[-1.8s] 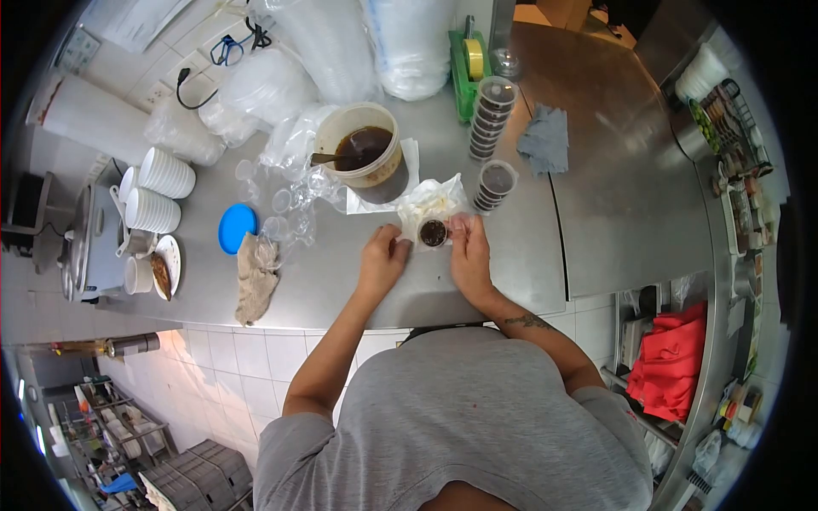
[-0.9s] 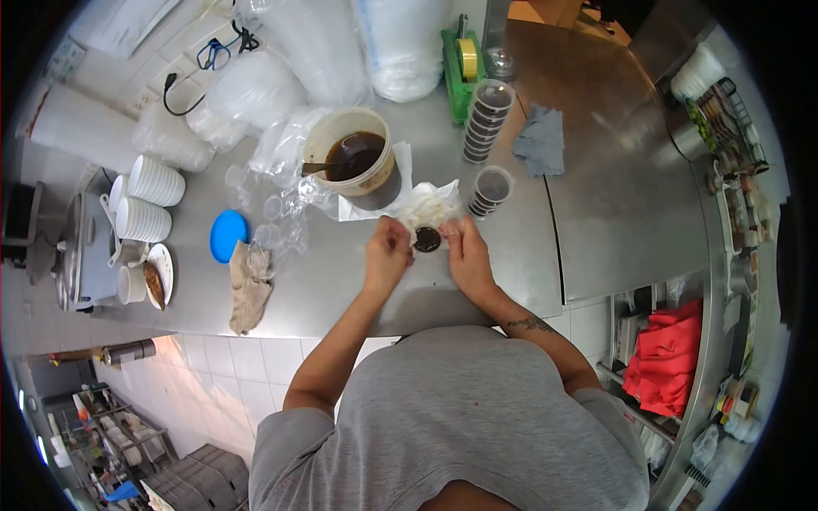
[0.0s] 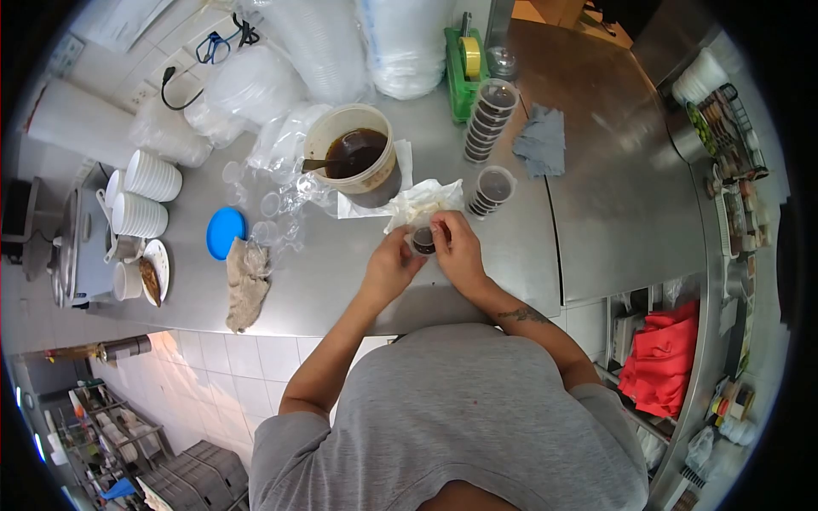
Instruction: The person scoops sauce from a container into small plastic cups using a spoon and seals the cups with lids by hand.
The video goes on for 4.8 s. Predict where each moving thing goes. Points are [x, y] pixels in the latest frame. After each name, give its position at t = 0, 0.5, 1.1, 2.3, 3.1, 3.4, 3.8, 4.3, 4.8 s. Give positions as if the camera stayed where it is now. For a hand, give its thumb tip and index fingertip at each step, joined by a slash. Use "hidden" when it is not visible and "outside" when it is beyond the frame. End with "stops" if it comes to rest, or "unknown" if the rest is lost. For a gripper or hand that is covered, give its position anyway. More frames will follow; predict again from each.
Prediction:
metal spoon: [323, 164] [323, 164] [323, 164] [323, 164] [350, 152] [317, 152] [297, 141] [332, 125] [297, 117]
small clear lidded sauce cup: [423, 239] [424, 239] [438, 222] [505, 163] stops
small clear lidded sauce cup: hidden hidden hidden [295, 250] [426, 193] [439, 168] [393, 85] [369, 122] [370, 124]
stained white paper napkin: [426, 202] [426, 202] [444, 214] [417, 225] stops
left hand: [419, 258]/[411, 228] [420, 236]/[409, 233] [426, 216]/[417, 218] [300, 261]/[300, 256] [340, 134]/[337, 140] [273, 134]/[283, 145] [229, 141]/[238, 146] [293, 152]/[294, 139] [220, 149]/[234, 143]
right hand: [434, 227]/[436, 221] [433, 234]/[432, 226] [476, 238]/[492, 220] [399, 227]/[389, 240] [435, 192]/[442, 196] [447, 161]/[463, 166] [395, 91]/[408, 90] [405, 90]/[414, 99] [408, 97]/[416, 105]

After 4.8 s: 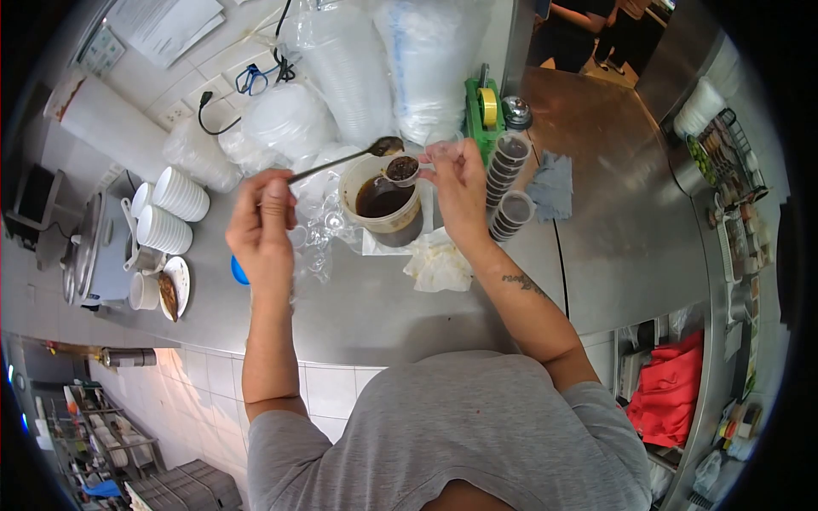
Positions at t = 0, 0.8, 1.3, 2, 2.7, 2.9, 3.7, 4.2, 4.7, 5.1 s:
metal spoon: [343, 160] [337, 198] [340, 162] [334, 179] [356, 200] stops
small clear lidded sauce cup: [403, 170] [419, 165] [400, 171] [422, 206] [447, 274] stops
stained white paper napkin: [438, 263] [438, 263] [438, 263] [438, 263] [438, 263] [450, 258] [451, 250] [451, 249] [448, 250] [450, 257]
left hand: [277, 180]/[288, 176] [280, 194]/[290, 199] [274, 163]/[288, 165] [266, 204]/[276, 201] [408, 282]/[402, 269] [422, 285]/[417, 280] [431, 273]/[425, 271] [428, 265]/[424, 265] [422, 270]/[422, 269] [449, 292]/[442, 265]
right hand: [436, 148]/[442, 155] [450, 151]/[458, 157] [434, 150]/[439, 154] [468, 195]/[470, 200] [474, 264]/[479, 270] [472, 263]/[477, 269] [470, 263]/[475, 268] [470, 262]/[474, 266] [473, 262]/[477, 266] [479, 264]/[480, 268]

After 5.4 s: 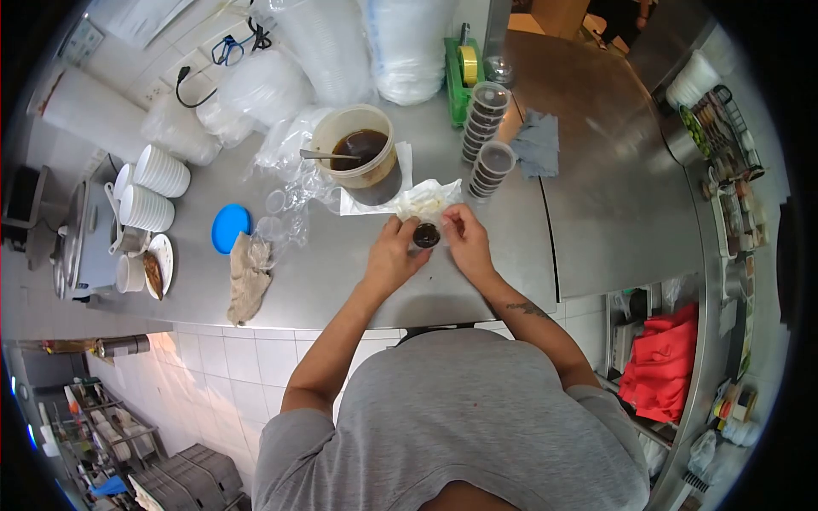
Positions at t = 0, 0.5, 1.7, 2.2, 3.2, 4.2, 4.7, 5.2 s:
metal spoon: [330, 156] [330, 156] [330, 156] [330, 156] [330, 156] [345, 141] [306, 145] [306, 113]
small clear lidded sauce cup: [426, 235] [424, 237] [498, 149] stops
small clear lidded sauce cup: [268, 229] [268, 229] [285, 229] [300, 235] [336, 240] [417, 191] [390, 112] [355, 121]
left hand: [427, 252]/[417, 223] [425, 233]/[412, 229] [286, 215]/[279, 199] [300, 239]/[288, 220] [312, 226]/[311, 206] [330, 135]/[331, 137] [248, 138]/[258, 136] [242, 115]/[252, 109]
right hand: [444, 218]/[445, 220] [434, 227]/[435, 224] [515, 133]/[515, 134] [514, 133]/[511, 134] [344, 219]/[337, 227] [441, 177]/[438, 176] [415, 94]/[412, 88] [377, 98]/[381, 103]

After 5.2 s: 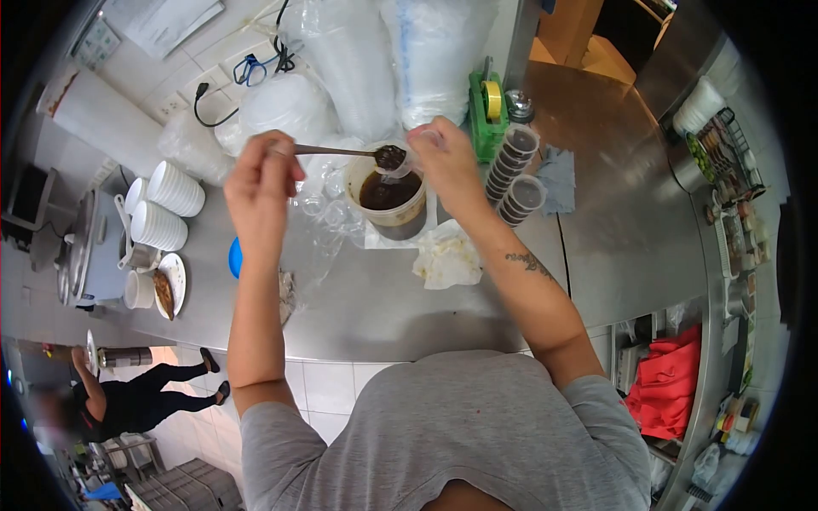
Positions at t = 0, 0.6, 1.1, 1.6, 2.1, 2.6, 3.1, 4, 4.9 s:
metal spoon: [348, 152] [367, 159] [356, 196] [331, 183] [345, 141] [345, 139] [337, 177] [360, 183] [360, 183]
small clear lidded sauce cup: [395, 162] [409, 165] [416, 162] [424, 157] [403, 160] [407, 155] [435, 190] [448, 274] [444, 273]
left hand: [283, 150]/[294, 145] [313, 175]/[318, 165] [332, 184]/[339, 184] [269, 174]/[279, 176] [275, 125]/[289, 127] [268, 135]/[279, 133] [271, 177]/[281, 176] [441, 291]/[440, 262] [444, 277]/[425, 264]
right hand: [415, 139]/[418, 144] [441, 142]/[441, 146] [449, 143]/[446, 142] [454, 139]/[455, 145] [434, 141]/[435, 147] [443, 140]/[446, 144] [483, 182]/[484, 187] [468, 266]/[468, 272] [455, 272]/[454, 262]

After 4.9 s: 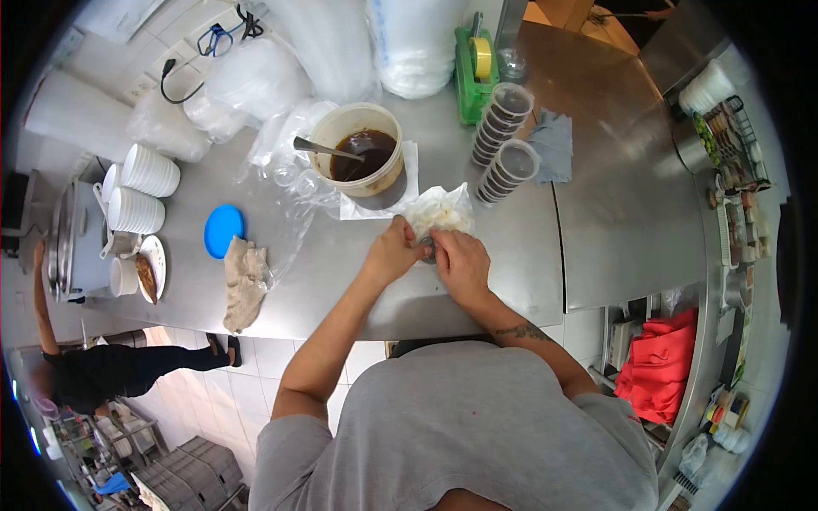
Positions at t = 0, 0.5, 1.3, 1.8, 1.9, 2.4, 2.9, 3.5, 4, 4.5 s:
small clear lidded sauce cup: [427, 245] [446, 240] [528, 154] stops
stained white paper napkin: [440, 210] [437, 222] [430, 234] stops
clear plastic sleeve of cups: [282, 147] [282, 147] [282, 147] [289, 140] [291, 142] [279, 169] [247, 201] stops
short stack of clear cups: hidden hidden hidden hidden hidden hidden [365, 240] [360, 251] [377, 252] [372, 260]
small clear lidded sauce cup: hidden hidden hidden hidden hidden hidden hidden [333, 256] [231, 223] [239, 230]
left hand: [426, 250]/[405, 235] [410, 239]/[399, 228] [365, 238]/[365, 228] [298, 159]/[280, 132] [299, 157]/[281, 133] [282, 215]/[269, 186] [305, 261]/[302, 229] [345, 258]/[342, 263] [262, 236]/[259, 237] [356, 272]/[358, 274]
right hand: [437, 245]/[436, 234] [462, 235]/[461, 231] [554, 148]/[549, 140] [550, 139]/[549, 131] [561, 156]/[563, 148] [377, 232]/[366, 210] [366, 275]/[360, 230] [354, 280]/[350, 238] [368, 280]/[367, 243] [367, 283]/[364, 249]

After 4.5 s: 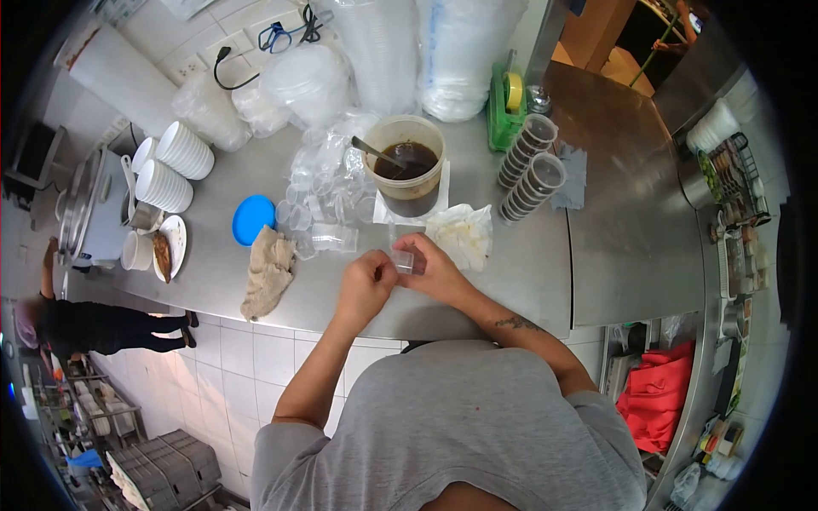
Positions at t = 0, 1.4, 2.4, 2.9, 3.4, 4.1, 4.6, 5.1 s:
metal spoon: [377, 153] [377, 153] [409, 158] [370, 154] [338, 137] [391, 115] [373, 148] [360, 154]
small clear lidded sauce cup: hidden [436, 311] [476, 211] [474, 152] [421, 130] [425, 125] [435, 129] [446, 128]
short stack of clear cups: [403, 259] [365, 237] stops
left hand: [388, 267]/[389, 270] [322, 244]/[317, 242] [400, 143]/[398, 139] [336, 131]/[338, 145] [274, 122]/[279, 136] [350, 115]/[347, 112] [351, 136]/[349, 133] [316, 127]/[318, 142]
right hand: [396, 280]/[397, 248] [432, 328]/[406, 303] [478, 216]/[484, 223] [494, 143]/[500, 149] [424, 115]/[433, 118] [455, 106]/[456, 116] [466, 112]/[465, 120] [471, 113]/[475, 121]

